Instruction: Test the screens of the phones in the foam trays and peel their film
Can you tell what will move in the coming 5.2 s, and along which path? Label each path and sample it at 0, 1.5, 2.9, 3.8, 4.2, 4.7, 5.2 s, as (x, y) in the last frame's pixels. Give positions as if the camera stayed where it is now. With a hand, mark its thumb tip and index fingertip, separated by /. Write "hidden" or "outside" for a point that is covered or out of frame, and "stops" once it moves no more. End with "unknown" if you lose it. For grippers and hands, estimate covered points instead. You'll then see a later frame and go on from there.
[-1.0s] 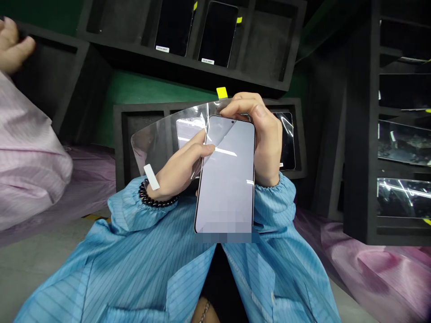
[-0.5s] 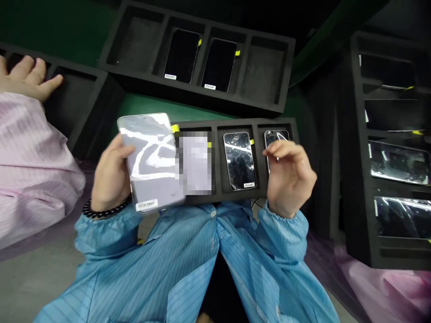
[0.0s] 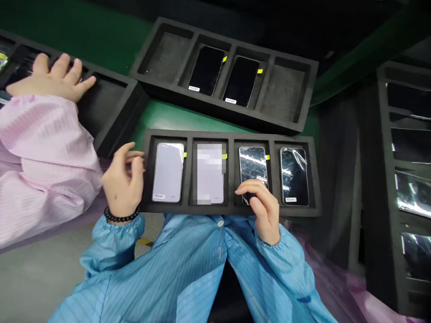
left hand: (139, 160)/(138, 147) (153, 192)/(148, 183) (149, 192)/(148, 182) (150, 191)/(148, 182) (146, 188)/(136, 165) (167, 190)/(167, 165) (172, 193)/(175, 171)
right hand: (252, 198)/(237, 197) (206, 211)/(198, 197) (207, 209)/(200, 193) (207, 210)/(201, 192) (223, 201)/(212, 192) (230, 184)/(224, 167) (228, 184)/(219, 180)

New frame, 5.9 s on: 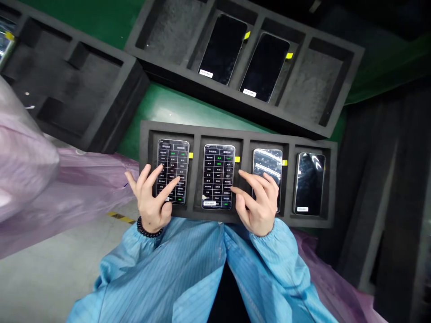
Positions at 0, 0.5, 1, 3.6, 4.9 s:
smartphone with yellow tab: (172, 171) (172, 171) (172, 171) outside hidden
black foam tray of phones: (241, 177) (241, 177) (241, 177) outside hidden
left hand: (170, 204)/(178, 179) (175, 198)/(178, 173) (168, 206)/(173, 176) (163, 141)/(170, 141) (320, 238)/(310, 219)
right hand: (240, 192)/(230, 190) (237, 189)/(229, 180) (236, 189)/(229, 179) outside outside

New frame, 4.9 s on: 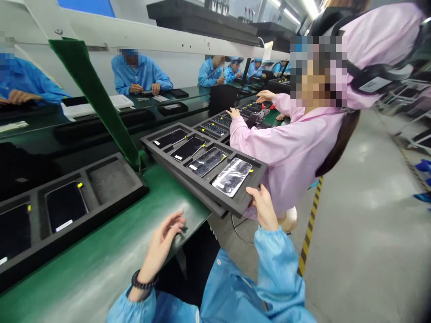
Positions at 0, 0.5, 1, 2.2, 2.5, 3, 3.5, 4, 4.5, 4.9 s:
black foam tray of phones: (201, 160) (259, 212) (142, 281) (53, 315) stops
left hand: (180, 222)/(182, 215) (187, 218)/(191, 215) outside (130, 254)/(111, 232) (127, 247)/(107, 228) (128, 247)/(111, 225) outside/(83, 289) (92, 319)/(102, 281) outside/(111, 295) (80, 301)/(102, 264)

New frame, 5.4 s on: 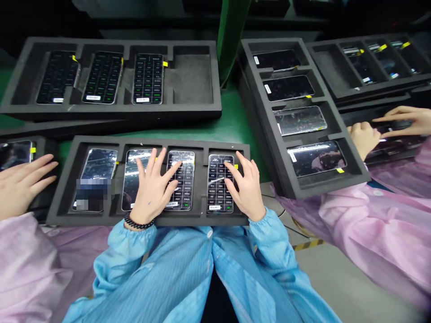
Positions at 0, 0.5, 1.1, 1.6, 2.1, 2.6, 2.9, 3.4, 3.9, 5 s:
left hand: (176, 179)/(181, 161) (159, 187)/(166, 165) (160, 173)/(167, 158) (159, 173)/(165, 158) (158, 174)/(167, 159) (174, 169)/(177, 154) (189, 168)/(190, 154) (166, 182)/(177, 162) (167, 197)/(177, 179) (151, 222)/(167, 204)
right hand: (228, 177)/(225, 163) (230, 201)/(229, 183) (220, 169)/(218, 157) (228, 183)/(224, 172) (219, 193)/(215, 183) (237, 198)/(230, 187) (238, 199)/(231, 188) (222, 207)/(217, 195) (230, 210)/(223, 200) (210, 222)/(203, 211)

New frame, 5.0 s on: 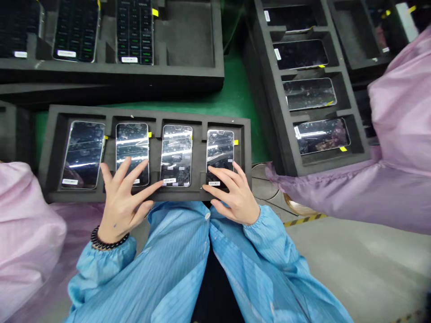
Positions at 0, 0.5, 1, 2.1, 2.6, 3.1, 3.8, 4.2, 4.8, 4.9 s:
left hand: (149, 198)/(165, 181) (156, 203)/(169, 174) (170, 176)/(178, 155) (146, 180)/(157, 155) (150, 193)/(167, 174) (161, 159)/(174, 142) (182, 144)/(188, 130) (188, 145)/(193, 131) stops
right hand: (210, 198)/(202, 188) (179, 199)/(174, 185) (186, 174)/(185, 158) (236, 172)/(231, 159) (232, 180)/(224, 175) (232, 150)/(229, 140) (212, 143)/(209, 135) stops

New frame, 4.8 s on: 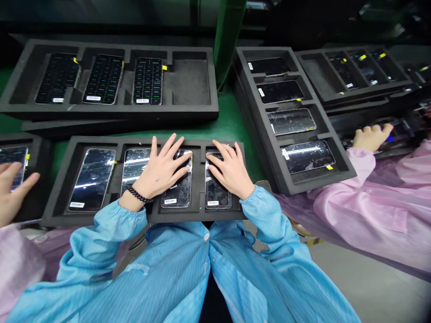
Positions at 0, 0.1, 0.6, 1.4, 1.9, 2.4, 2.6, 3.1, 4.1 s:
left hand: (187, 167)/(192, 155) (188, 167)/(192, 155) (187, 166)/(188, 154) (183, 168)/(186, 155) (168, 166)/(170, 155) (179, 168)/(174, 155) (180, 172)/(176, 154) (177, 192)/(170, 171) (174, 225)/(168, 201)
right hand: (208, 165)/(206, 157) (208, 165)/(205, 157) (216, 164)/(214, 158) (215, 164)/(213, 158) (230, 163)/(228, 158) (230, 163)/(227, 158) (229, 168)/(226, 161) (229, 180)/(227, 173) (229, 211)/(227, 206)

